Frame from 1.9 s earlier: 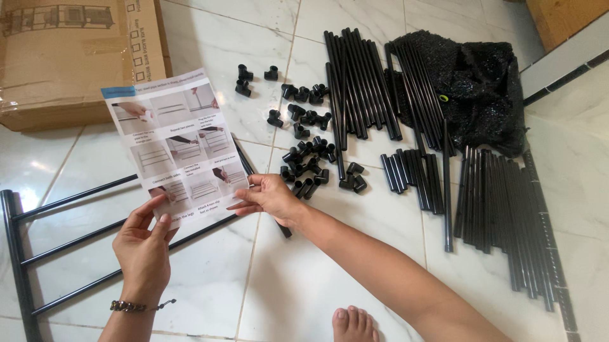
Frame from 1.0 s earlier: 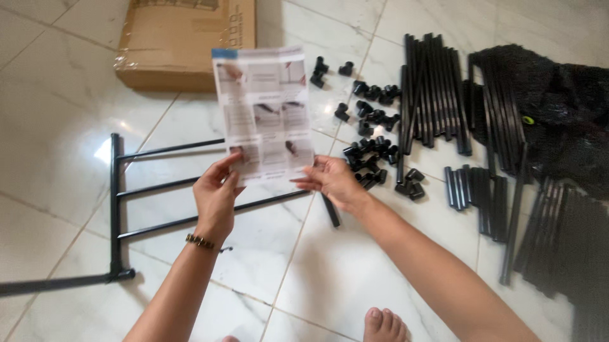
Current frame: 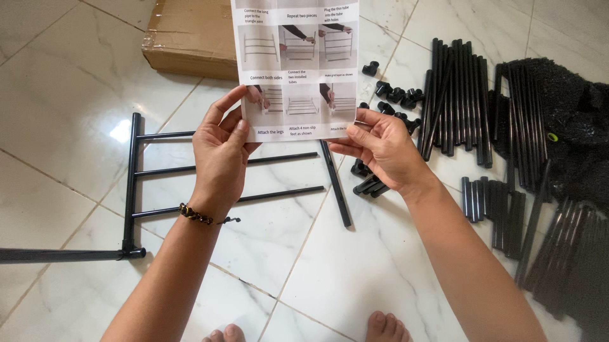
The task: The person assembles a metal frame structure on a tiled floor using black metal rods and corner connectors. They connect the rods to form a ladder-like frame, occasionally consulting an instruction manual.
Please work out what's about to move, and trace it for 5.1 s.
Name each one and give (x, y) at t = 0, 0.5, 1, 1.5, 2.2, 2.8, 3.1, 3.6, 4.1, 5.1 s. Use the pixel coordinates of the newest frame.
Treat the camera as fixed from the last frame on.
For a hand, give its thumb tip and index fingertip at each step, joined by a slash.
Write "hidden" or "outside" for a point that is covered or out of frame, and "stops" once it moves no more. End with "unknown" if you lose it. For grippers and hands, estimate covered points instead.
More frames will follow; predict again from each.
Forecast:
printed instruction sheet: (297, 55) (296, 57) (366, 76) (359, 86) (359, 86) (359, 86) (342, 63) (345, 70) stops
black three-way corner connector: (367, 112) (367, 112) (367, 112) (367, 112) (367, 112) (367, 112) (367, 112) (369, 116) (372, 114) (382, 111)
black T-shaped connector: (388, 109) (388, 109) (388, 109) (388, 109) (388, 109) (388, 109) (388, 109) (389, 106) (397, 115) (401, 115)
left hand: (245, 119)/(245, 88) (246, 121)/(247, 93) (271, 143)/(275, 128) (316, 171)/(322, 162) (336, 138)/(338, 135) (335, 135)/(330, 111) (339, 125)/(329, 99) (371, 115)/(372, 106) (372, 122)/(374, 103) (371, 130)/(374, 112)
right hand: (348, 126)/(335, 117) (347, 128)/(333, 119) (387, 123)/(381, 117) (418, 183)/(410, 173) (421, 166)/(419, 144) (420, 146)/(413, 135) (407, 130)/(402, 107) (395, 120)/(384, 100) (412, 134)/(392, 116) (443, 185)/(442, 175)

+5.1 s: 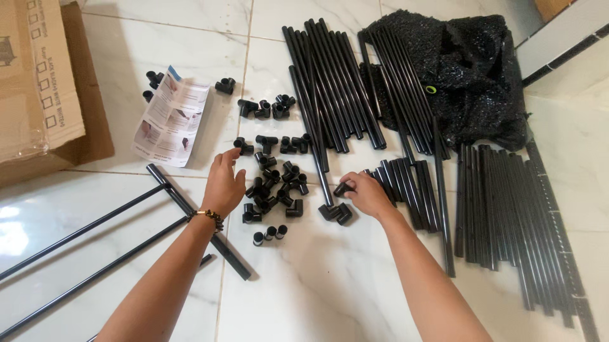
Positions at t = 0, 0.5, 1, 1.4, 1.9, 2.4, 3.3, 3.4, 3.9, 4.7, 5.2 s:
black ladder-like rod frame: (90, 279) (90, 279) (90, 279) (90, 279) (90, 279) (90, 279) (20, 254) outside outside outside outside
left hand: (242, 172)/(237, 150) (244, 174)/(239, 156) (237, 174)/(233, 155) (241, 170)/(238, 156) (142, 207)/(147, 203) (113, 291)/(120, 283) outside/(18, 306) outside/(13, 281) outside outside outside
right hand: (346, 195)/(343, 183) (342, 192)/(340, 178) (335, 182)/(338, 170) (347, 154)/(351, 145) (303, 170)/(298, 167) (201, 269)/(194, 254) (183, 250)/(185, 250) (177, 252)/(178, 252) (169, 245)/(166, 234) (229, 249)/(215, 228) (213, 246)/(216, 225)

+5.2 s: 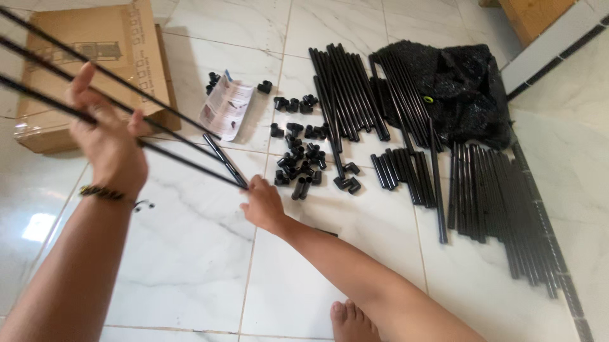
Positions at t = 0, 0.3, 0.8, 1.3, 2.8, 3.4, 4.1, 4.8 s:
black ladder-like rod frame: (95, 93) (138, 51) (197, 55) (216, 62) (249, 75) (241, 80) (236, 77) (224, 81)
black side tube with holes: (234, 173) (234, 173) (234, 173) (234, 173) (224, 170) (223, 171) (222, 168) (218, 176)
left hand: (85, 93)/(93, 70) (121, 40)/(131, 23) (235, 77)/(226, 57) (221, 173)/(209, 164) (249, 200)/(234, 195) (253, 201)/(232, 198) (231, 198)/(240, 199) (247, 205)/(240, 214)
right hand: (241, 208)/(244, 193) (250, 190)/(271, 173) (217, 141)/(219, 108) (230, 140)/(231, 138) (252, 110)/(245, 120) (243, 123)/(238, 133) (238, 112)/(233, 124) (237, 119)/(234, 141)

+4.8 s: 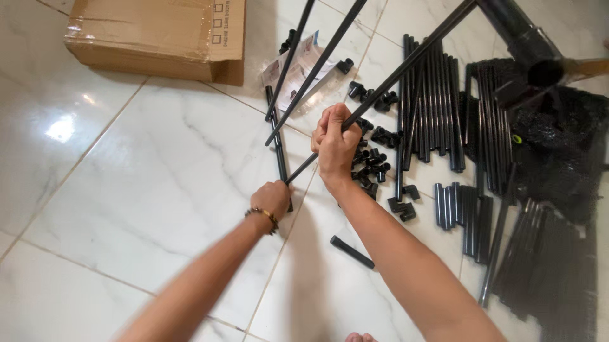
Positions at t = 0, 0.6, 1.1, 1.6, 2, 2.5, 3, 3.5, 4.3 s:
black ladder-like rod frame: (331, 48) (304, 45) (317, 53) (294, 63) (279, 62) (276, 66) (274, 60) (292, 55) (331, 66)
black side tube with holes: (279, 149) (276, 148) (275, 138) (281, 131) (276, 127) (276, 125) (280, 123) (283, 121) (286, 123)
left hand: (296, 189)/(283, 195) (296, 194)/(274, 181) (291, 180)/(281, 180) (292, 176)/(283, 163) (290, 174)/(284, 164) (292, 171)/(280, 159) (296, 172)/(283, 157) (296, 170)/(285, 158) (299, 173)/(289, 161)
right hand: (345, 104)/(327, 126) (331, 94)/(319, 119) (341, 90)/(326, 111) (323, 88)/(313, 111) (320, 82)/(309, 105) (316, 84)/(302, 107) (313, 77)/(307, 104) (326, 78)/(315, 103) (370, 87)/(353, 107)

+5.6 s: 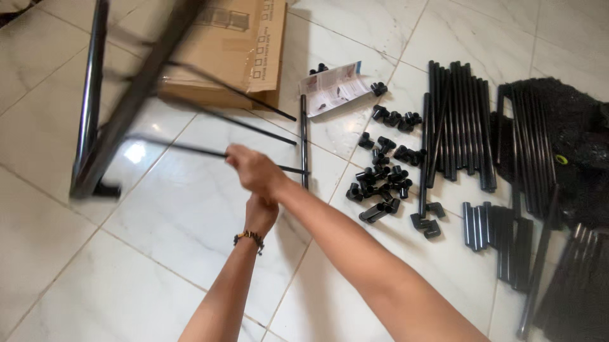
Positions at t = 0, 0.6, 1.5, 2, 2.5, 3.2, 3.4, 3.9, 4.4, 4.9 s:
black ladder-like rod frame: (190, 106) (193, 163) (202, 155) (206, 154) (213, 148) (201, 166) (204, 166) (204, 167) (201, 166) (208, 152)
black side tube with holes: (304, 141) (304, 141) (301, 134) (307, 140) (314, 118) (312, 145) (310, 145) (310, 145) (307, 155) (307, 155)
left hand: (271, 196)/(270, 190) (258, 221)/(258, 220) (297, 183)/(294, 172) (294, 175)/(298, 176) (298, 162)/(307, 158) (287, 190)/(292, 185) (291, 190)/(296, 184) (293, 191)/(282, 163) (158, 232)/(124, 244) (132, 212)/(131, 217)
right hand: (228, 159)/(232, 158) (219, 194)/(219, 191) (299, 185)/(320, 160) (318, 176)/(313, 181) (319, 166)/(317, 167) (320, 192)/(329, 186) (321, 192)/(330, 184) (316, 195)/(324, 172) (251, 203)/(240, 178) (244, 215)/(228, 195)

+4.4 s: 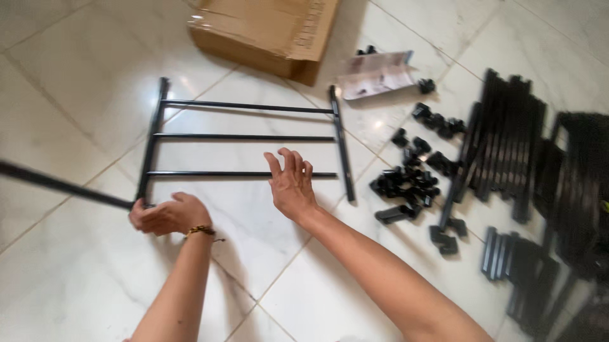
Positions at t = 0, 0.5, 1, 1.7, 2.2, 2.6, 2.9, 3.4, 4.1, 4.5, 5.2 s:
printed instruction sheet: (377, 75) (377, 75) (377, 75) (377, 75) (391, 73) (350, 89) (312, 141) (310, 158) stops
black ladder-like rod frame: (228, 137) (238, 123) (251, 116) stops
black side tube with holes: (342, 143) (342, 143) (359, 131) (353, 130) (359, 132) stops
left hand: (176, 195)/(142, 200) (155, 170)/(153, 175) (184, 169)/(172, 168) (266, 154)/(238, 140) (297, 123)/(291, 111) (298, 118)/(289, 116) (296, 164)/(300, 161) (284, 159)/(291, 169) stops
right hand: (273, 182)/(268, 155) (265, 193)/(252, 171) (353, 171)/(360, 146) (348, 148)/(354, 125) (377, 93)/(370, 96) (370, 137)/(370, 133) (339, 176)/(342, 155) (335, 187)/(339, 159) stops

